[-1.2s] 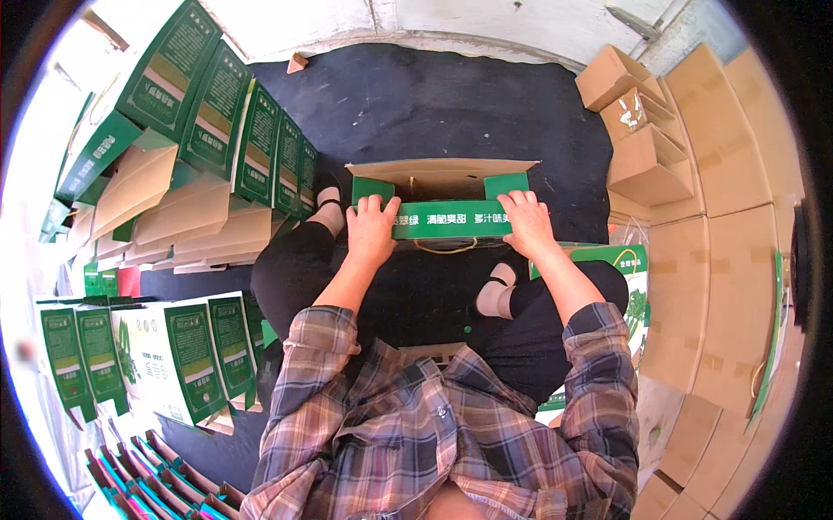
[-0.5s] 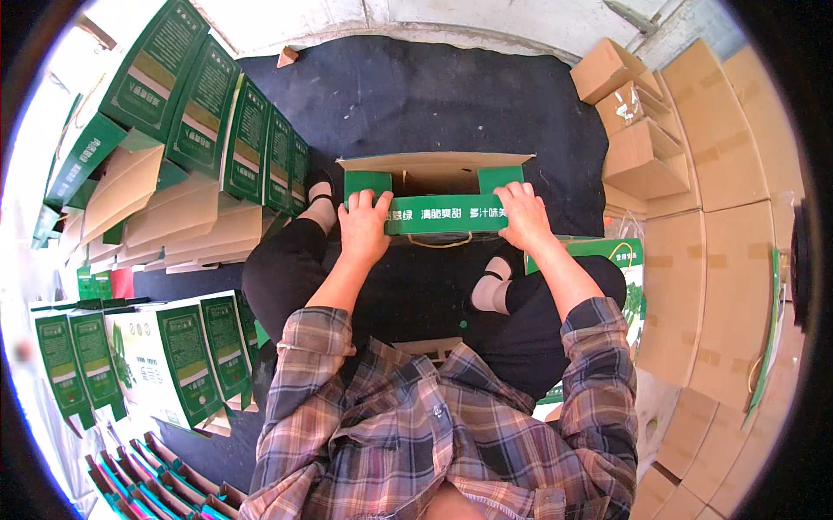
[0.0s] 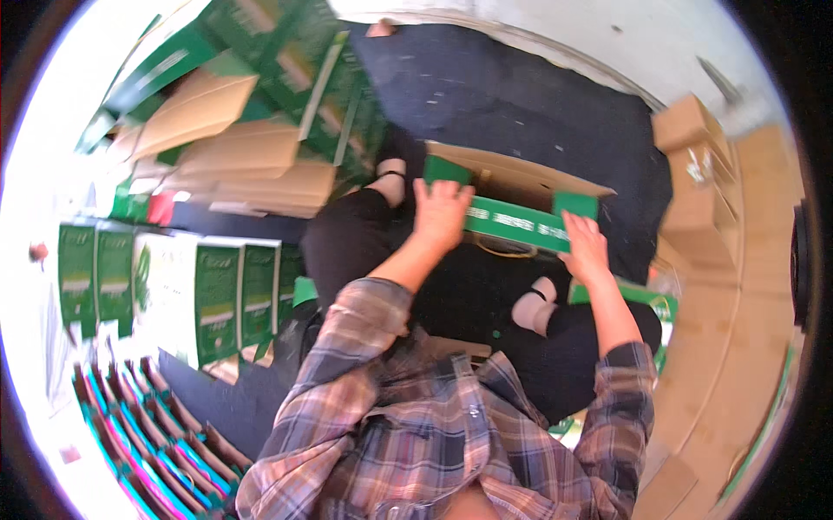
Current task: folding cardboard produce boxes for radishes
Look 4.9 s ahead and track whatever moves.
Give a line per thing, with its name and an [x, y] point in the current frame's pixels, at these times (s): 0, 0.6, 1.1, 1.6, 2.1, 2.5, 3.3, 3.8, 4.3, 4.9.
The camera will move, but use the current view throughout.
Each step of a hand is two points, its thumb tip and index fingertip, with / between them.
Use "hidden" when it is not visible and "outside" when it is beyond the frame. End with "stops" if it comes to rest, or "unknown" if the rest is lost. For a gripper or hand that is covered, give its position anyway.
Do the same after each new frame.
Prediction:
green and white radish box: [512, 214] [522, 205] [524, 105] [169, 169] [153, 279] [161, 287] [148, 296] stops
green and white radish box: [659, 331] [659, 331] [659, 331] [659, 331] [659, 331] [659, 331] [659, 331] [659, 331] [642, 378] [663, 386]
left hand: [454, 214]/[466, 189] [492, 244]/[486, 201] [479, 226]/[431, 157] [146, 320]/[149, 290] [139, 350]/[138, 335] [140, 357]/[146, 340] [177, 279]/[165, 265] [436, 257]/[448, 237] [430, 267]/[443, 245] [426, 270]/[438, 246]
right hand: [566, 256]/[567, 214] [566, 268]/[557, 260] [564, 267]/[562, 253] [568, 253]/[567, 237] [567, 251]/[566, 235] [565, 251]/[564, 234] [610, 228]/[611, 206] [605, 361]/[601, 360] [548, 373]/[539, 368] [584, 395]/[575, 386]

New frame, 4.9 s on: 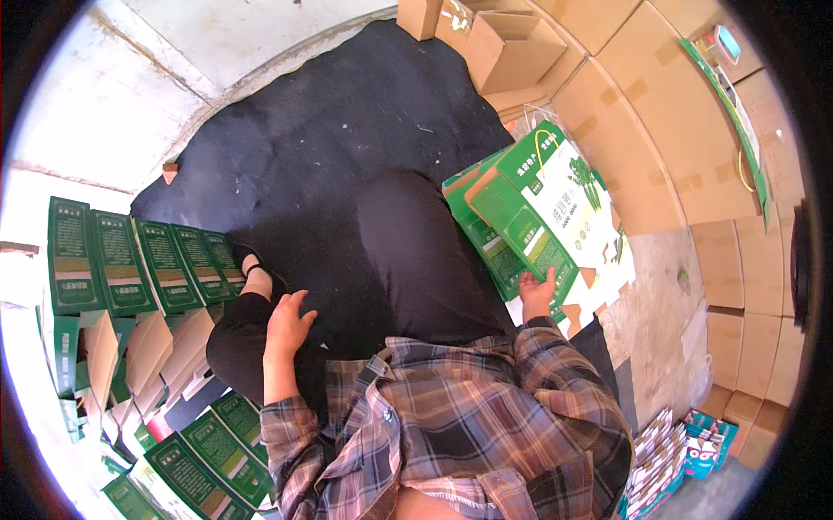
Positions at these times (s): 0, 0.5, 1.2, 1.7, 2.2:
green and white radish box: [557, 214] [582, 195] [494, 117] [261, 179] [285, 211]
left hand: [313, 315]/[305, 291] [317, 313]/[307, 289] [308, 298]/[297, 275] [167, 276]/[176, 257] [201, 268]/[205, 258]
right hand: [554, 267]/[541, 268] [606, 223]/[607, 221] [599, 153]/[599, 141] [425, 62]/[415, 32] [405, 102]/[406, 82]

